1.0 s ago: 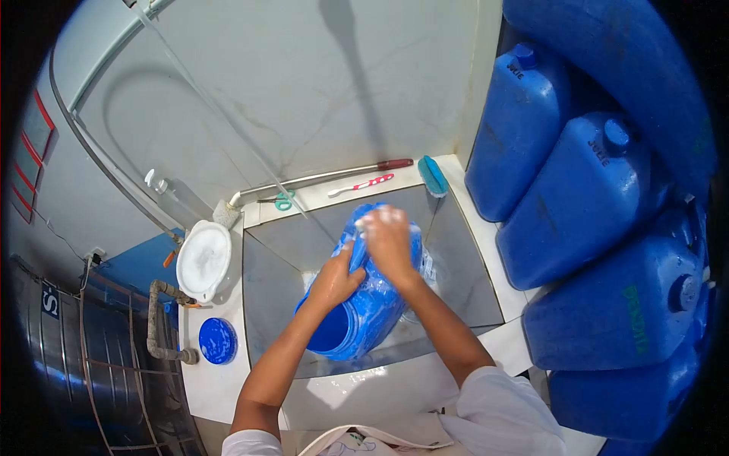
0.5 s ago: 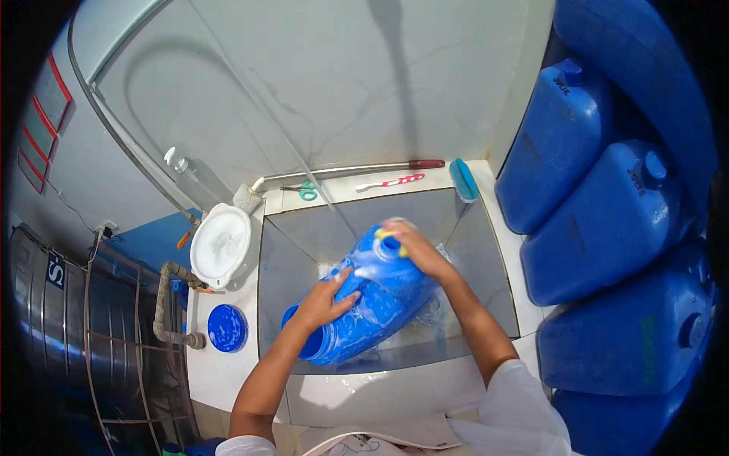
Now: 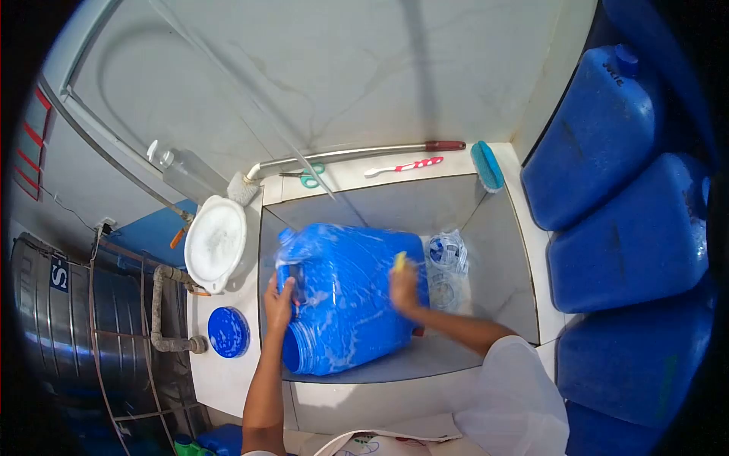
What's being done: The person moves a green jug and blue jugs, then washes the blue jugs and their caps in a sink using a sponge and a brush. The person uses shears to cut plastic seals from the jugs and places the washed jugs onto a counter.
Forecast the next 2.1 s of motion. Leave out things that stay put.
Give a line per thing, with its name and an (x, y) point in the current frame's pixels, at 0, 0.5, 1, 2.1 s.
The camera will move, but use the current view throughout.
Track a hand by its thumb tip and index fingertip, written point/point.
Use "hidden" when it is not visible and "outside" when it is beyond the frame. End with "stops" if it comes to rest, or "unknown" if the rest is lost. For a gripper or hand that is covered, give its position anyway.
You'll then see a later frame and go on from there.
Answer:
yellow sponge: (400, 264) (410, 295) (383, 298) (339, 293)
left hand: (294, 277)/(287, 268) (285, 278)/(285, 277) (286, 280)/(286, 279) (322, 266)/(312, 252)
right hand: (390, 266)/(401, 254) (400, 296)/(409, 290) (373, 305)/(385, 287) (344, 300)/(334, 285)

